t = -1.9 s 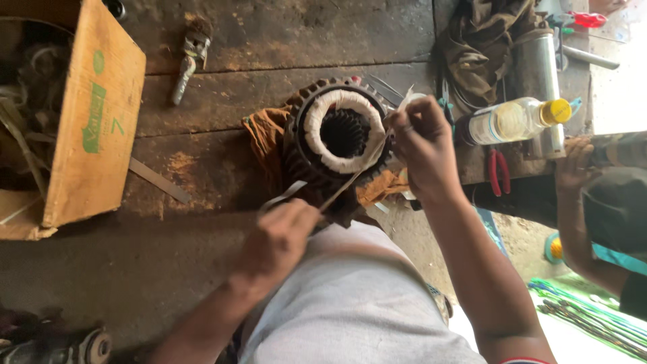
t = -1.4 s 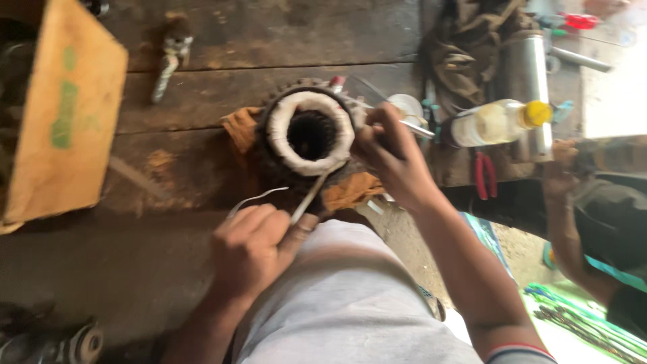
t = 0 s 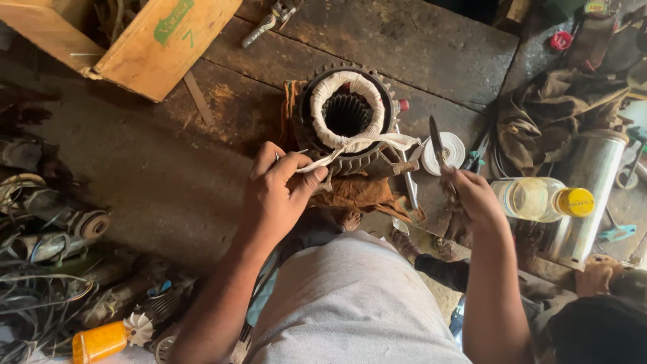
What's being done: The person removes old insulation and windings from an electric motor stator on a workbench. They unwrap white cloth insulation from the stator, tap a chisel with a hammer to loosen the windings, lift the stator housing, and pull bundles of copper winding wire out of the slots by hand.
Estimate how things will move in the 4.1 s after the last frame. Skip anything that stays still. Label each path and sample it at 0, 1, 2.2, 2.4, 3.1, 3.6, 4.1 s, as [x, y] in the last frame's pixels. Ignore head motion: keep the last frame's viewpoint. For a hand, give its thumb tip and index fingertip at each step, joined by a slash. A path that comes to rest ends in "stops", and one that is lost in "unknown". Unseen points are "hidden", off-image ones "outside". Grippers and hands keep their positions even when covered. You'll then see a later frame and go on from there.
brass-handled scissors: [443, 167] [371, 164] [387, 164] [474, 160] [448, 159] stops
white cloth tape strip: [323, 162] [314, 156] [284, 134] [193, 154] [237, 118] [225, 85] [202, 72]
left hand: [322, 170]/[306, 168] [307, 162]/[296, 170] [276, 142]/[273, 149] [194, 161]/[187, 162] [240, 114]/[233, 112] [232, 85]/[225, 73] [313, 153]/[322, 138]
right hand: [438, 168]/[434, 180] [387, 207]/[377, 221] [393, 198]/[377, 206] [440, 191]/[435, 193] [416, 177]/[426, 167] [427, 188]/[435, 174] [420, 189]/[419, 167]

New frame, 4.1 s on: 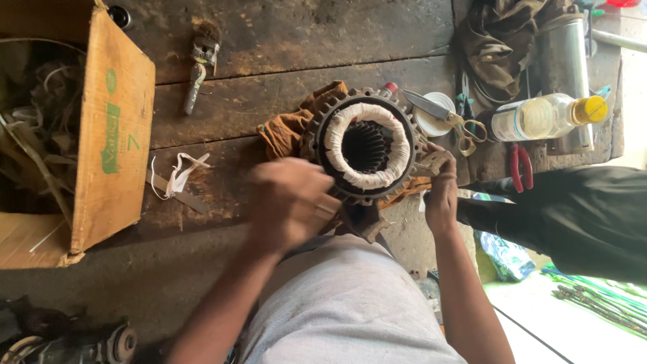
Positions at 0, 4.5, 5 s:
finned electric motor stator: [366, 147] [348, 69] [341, 70]
left hand: [335, 189]/[334, 169] [341, 5]/outside [329, 8]/[282, 26]

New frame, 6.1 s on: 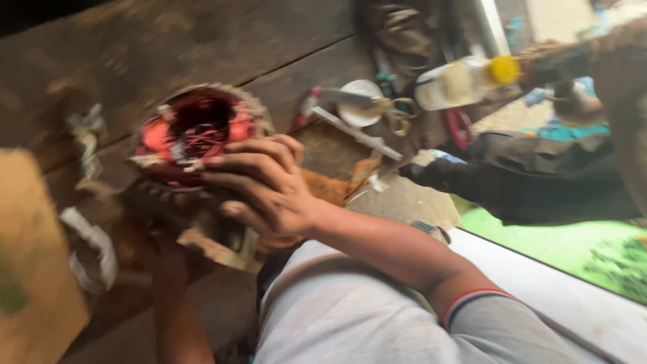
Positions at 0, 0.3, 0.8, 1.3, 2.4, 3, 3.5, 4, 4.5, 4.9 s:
finned electric motor stator: [202, 152] [197, 210] [204, 239] [230, 203] [262, 184] [265, 202] [271, 203] [275, 198] [274, 211] [274, 211]
copper winding wire strands: [200, 140] [200, 140] [200, 140] [200, 140] [200, 140] [200, 140] [200, 140] [335, 164] [290, 193] [300, 163]
left hand: [147, 216]/[126, 201] [98, 238]/[102, 221] [118, 261]/[118, 253] [211, 259]/[200, 253] [254, 259]/[262, 257] [237, 270]/[233, 268] [251, 242]/[235, 230] [260, 246]/[246, 229] [358, 362]/[317, 322] [296, 195]/[262, 174]
right hand: [226, 210]/[214, 174] [223, 294]/[200, 266] [267, 229]/[246, 200] [236, 157]/[207, 164] [264, 132]/[225, 137] [302, 187]/[282, 163] [321, 155]/[305, 142] [344, 194]/[338, 174] [336, 212]/[335, 198] [352, 216]/[352, 207]

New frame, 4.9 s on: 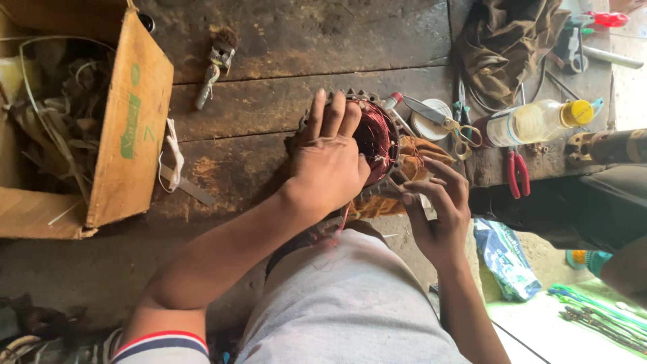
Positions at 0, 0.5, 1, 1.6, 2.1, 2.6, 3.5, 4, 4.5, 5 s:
copper winding wire strands: [372, 142] [282, 117] [297, 114] [230, 104] [385, 127] [434, 148] [443, 147] [440, 160] [373, 140] [365, 137]
left hand: [366, 157]/[344, 131] [114, 94]/[167, 97] [304, 152]/[301, 108] [222, 81]/[208, 61] [382, 109]/[384, 98] [385, 113]/[380, 116] [393, 131]/[377, 128] [376, 108]/[365, 108] [364, 111]/[367, 107] [371, 115]/[364, 98]
right hand: [406, 194]/[409, 184] [399, 182]/[414, 157] [391, 125]/[390, 112] [622, 157]/[553, 134] [423, 128]/[420, 113] [442, 184]/[435, 177] [444, 177]/[427, 175] [463, 178]/[439, 181] [481, 169]/[456, 172] [459, 156]/[437, 161]

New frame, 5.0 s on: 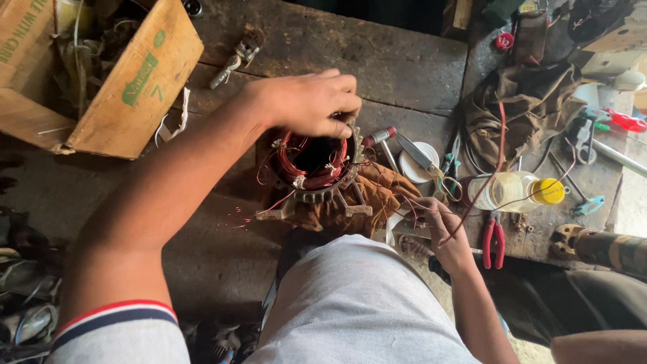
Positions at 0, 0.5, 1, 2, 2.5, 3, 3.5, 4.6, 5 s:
copper winding wire strands: [334, 152] [317, 99] [289, 75] [206, 86] [206, 86] [206, 86] [251, 128] [227, 117] [236, 100]
left hand: [345, 134]/[345, 117] [324, 117]/[314, 103] [285, 0]/outside [216, 172]/[217, 155] [305, 151]/[303, 146] [213, 138]/[210, 136] [244, 167]/[241, 170] [265, 185]/[261, 183] [294, 194]/[289, 175]
right hand: [432, 204]/[412, 204] [432, 205]/[410, 201] [400, 197]/[393, 185] [375, 206]/[382, 168] [371, 167]/[380, 145] [372, 184]/[348, 173] [354, 179]/[345, 166] [342, 201]/[323, 188] [371, 194]/[368, 175]

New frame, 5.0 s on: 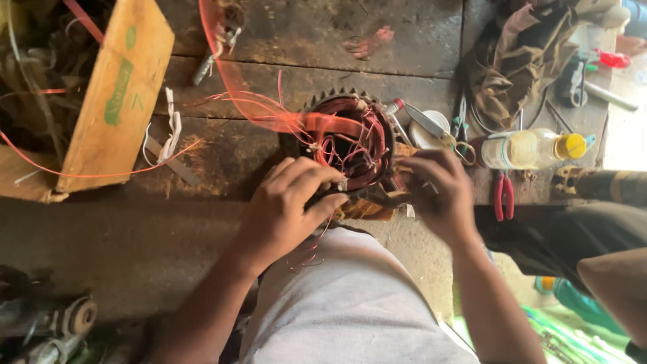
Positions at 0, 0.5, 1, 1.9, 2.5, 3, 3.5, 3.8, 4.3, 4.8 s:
copper winding wire strands: [323, 131] [369, 155] [352, 165] [343, 176] [343, 147] [357, 135] [367, 125] [363, 125] [399, 111] [413, 107]
left hand: [343, 200]/[334, 180] [366, 191]/[369, 176] [339, 193]/[350, 186] [342, 162]/[316, 130] [315, 160]/[332, 147] [309, 157]/[323, 143] [320, 153]/[328, 140] [333, 161]/[337, 141] [377, 123]/[389, 116] [372, 137]/[381, 104]
right hand: [405, 179]/[402, 161] [391, 174]/[386, 166] [362, 200]/[359, 179] [579, 25]/[537, 46] [347, 185]/[355, 172] [322, 187]/[346, 177] [342, 177]/[354, 165] [367, 174]/[372, 162] [379, 166]/[390, 134] [368, 162]/[390, 137]

